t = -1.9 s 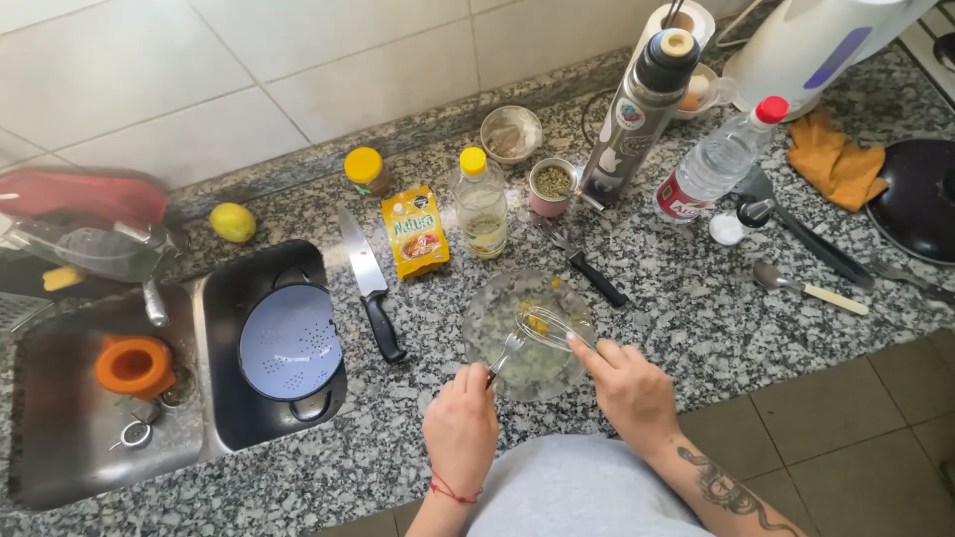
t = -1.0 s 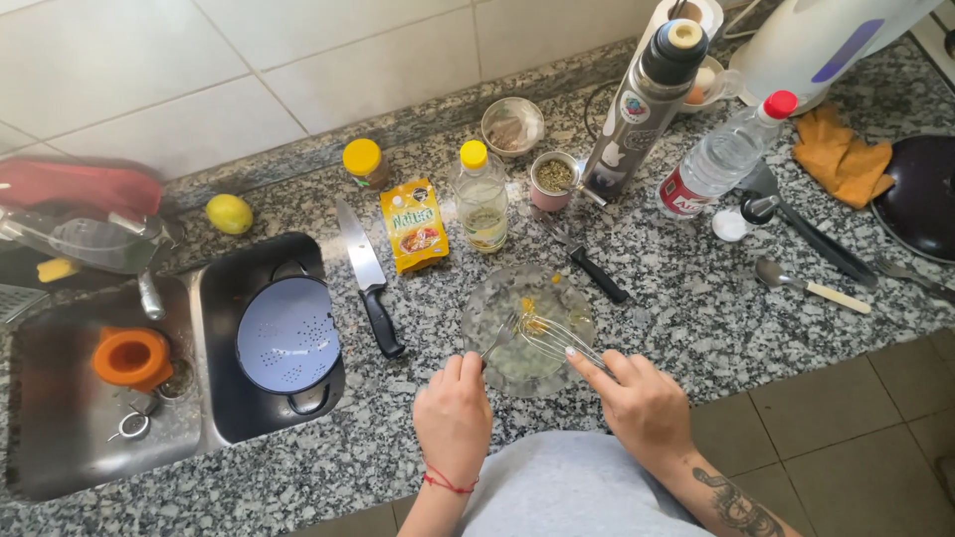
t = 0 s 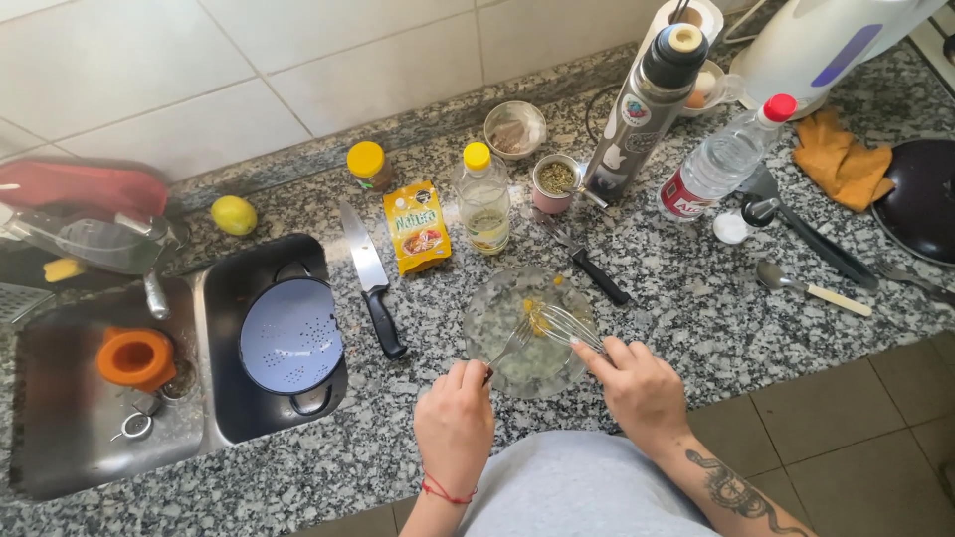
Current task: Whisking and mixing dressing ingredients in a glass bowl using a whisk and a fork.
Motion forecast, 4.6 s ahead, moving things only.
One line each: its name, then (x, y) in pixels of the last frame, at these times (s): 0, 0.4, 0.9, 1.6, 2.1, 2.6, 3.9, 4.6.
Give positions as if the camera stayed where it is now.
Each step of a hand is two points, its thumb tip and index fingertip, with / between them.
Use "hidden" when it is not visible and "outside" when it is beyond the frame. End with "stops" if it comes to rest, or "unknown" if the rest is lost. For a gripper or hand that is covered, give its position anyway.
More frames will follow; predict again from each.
left hand: (480, 385)/(481, 387) (459, 388)/(477, 378) stops
right hand: (623, 362)/(578, 341) (623, 370)/(582, 344) (620, 367)/(584, 340) (615, 363)/(581, 337) (612, 369)/(582, 346) (619, 366)/(583, 338) (608, 369)/(589, 341) (604, 361)/(587, 338)

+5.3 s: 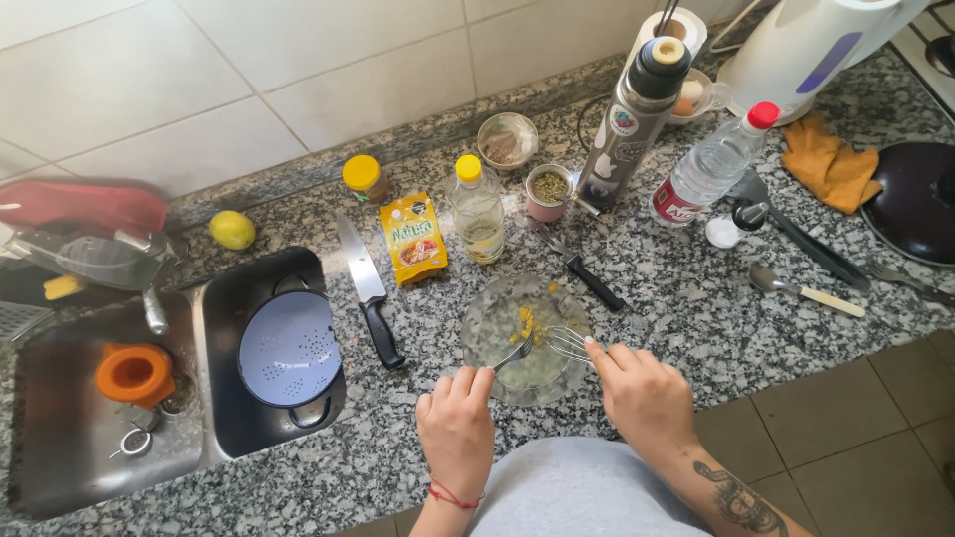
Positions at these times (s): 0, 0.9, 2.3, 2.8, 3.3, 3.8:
metal wire whisk: (582, 349) (578, 347) (568, 357) (566, 294) (559, 367) (514, 398)
fork with dark red handle: (501, 364) (502, 367) (489, 390) (470, 374) (506, 364) (521, 405)
left hand: (466, 391)/(488, 385) (473, 388)/(490, 389) (478, 411)/(475, 406) (468, 392)/(462, 385) (504, 373)/(515, 378) (519, 405)/(528, 407)
right hand: (609, 365)/(589, 347) (600, 362)/(584, 341) (590, 381)/(581, 353) (606, 297)/(583, 295) (573, 379)/(573, 374) (524, 422)/(523, 430)

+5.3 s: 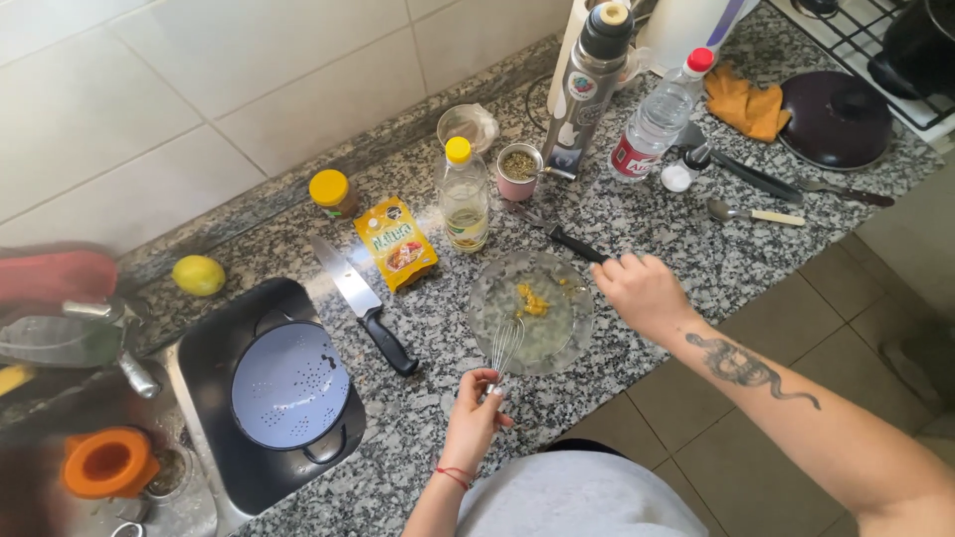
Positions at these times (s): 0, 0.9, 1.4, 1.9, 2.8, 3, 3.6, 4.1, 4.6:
metal wire whisk: (500, 362) (526, 366) (520, 349) (516, 348) (524, 347) (533, 351) stops
fork with dark red handle: (592, 268) (605, 303) (602, 304) (600, 309) (582, 327) (569, 336) (581, 334) (581, 332) (574, 327)
left hand: (497, 388)/(499, 379) (482, 335)/(477, 319) (515, 384)/(536, 378) (527, 381)/(537, 377) (529, 380)/(532, 385) (542, 388)/(541, 399) (533, 381)/(533, 391) (540, 386)/(538, 399) (542, 386)/(540, 399)
right hand: (622, 275)/(596, 268) (625, 322)/(615, 309) (638, 325)/(607, 301) (629, 339)/(606, 311) (601, 338)/(589, 329) (582, 343)/(574, 334) (599, 344)/(589, 335) (596, 348)/(588, 332) (589, 352)/(584, 334)

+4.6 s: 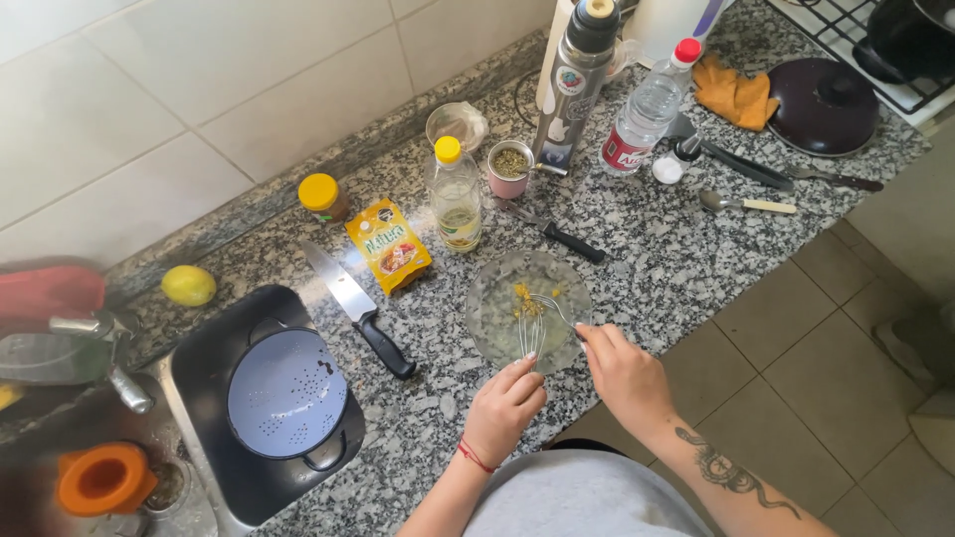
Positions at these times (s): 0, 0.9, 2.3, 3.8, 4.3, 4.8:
fork with dark red handle: (570, 324) (565, 322) (587, 326) (595, 328) (569, 363) (542, 378)
left hand: (540, 384)/(538, 397) (543, 385)/(538, 397) (512, 383)/(524, 404) (508, 380)/(520, 401) (522, 379)/(531, 375) (533, 386)/(546, 361)
right hand: (585, 348)/(580, 330) (588, 348)/(577, 328) (608, 338)/(591, 323) (616, 342)/(600, 325) (574, 369)/(573, 370) (549, 373)/(549, 388)

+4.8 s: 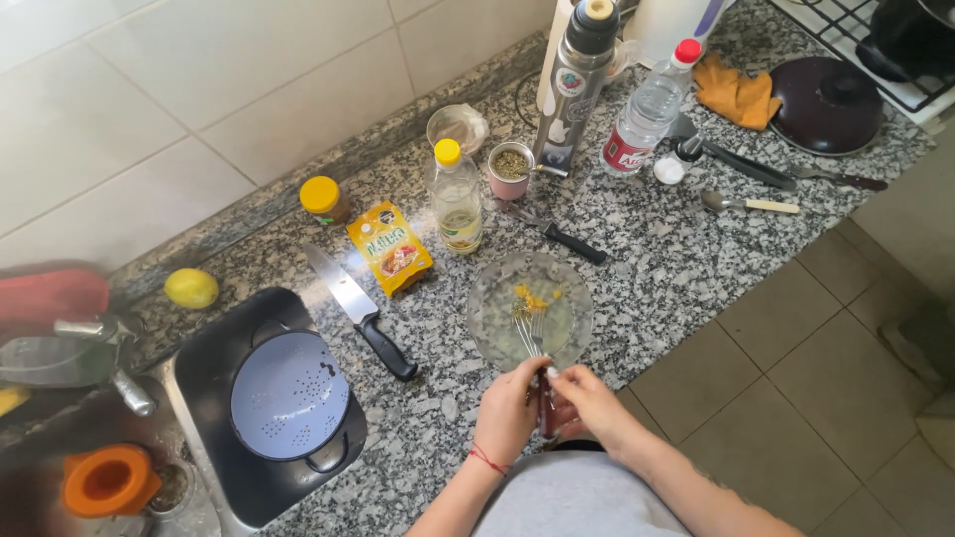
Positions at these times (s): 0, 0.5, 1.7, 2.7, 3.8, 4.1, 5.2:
metal wire whisk: (531, 349) (518, 337) (568, 326) (544, 327) (540, 341) (542, 337) (540, 348)
fork with dark red handle: (543, 379) (550, 363) (457, 371) (451, 408) (465, 448) (464, 446) (440, 429)
left hand: (534, 388)/(547, 363) (536, 360)/(535, 350) (465, 370)/(457, 357) (453, 421)/(452, 384) (462, 466)/(467, 433) (463, 467)/(465, 431) (435, 444)/(445, 412)
right hand: (550, 374)/(550, 389) (559, 338)/(548, 358) (593, 346)/(578, 324) (553, 345)/(541, 325) (553, 363)/(540, 338) (553, 363)/(544, 339) (551, 368)/(543, 349)

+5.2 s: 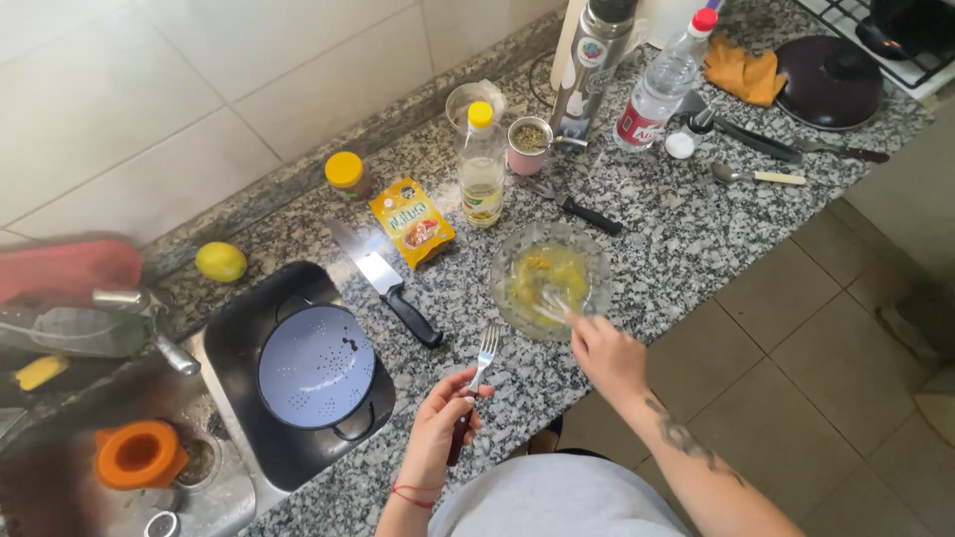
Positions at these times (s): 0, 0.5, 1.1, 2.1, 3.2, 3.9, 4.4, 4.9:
metal wire whisk: (564, 313) (579, 300) (571, 273) (574, 309) (572, 280) (574, 286) (559, 308) (573, 286)
right hand: (575, 332)/(567, 314) (594, 313)/(586, 298) (580, 294)/(576, 276) (585, 326)/(576, 309) (578, 292)/(573, 280) (584, 299)/(579, 285) (576, 328)/(565, 311) (584, 298)/(579, 286)

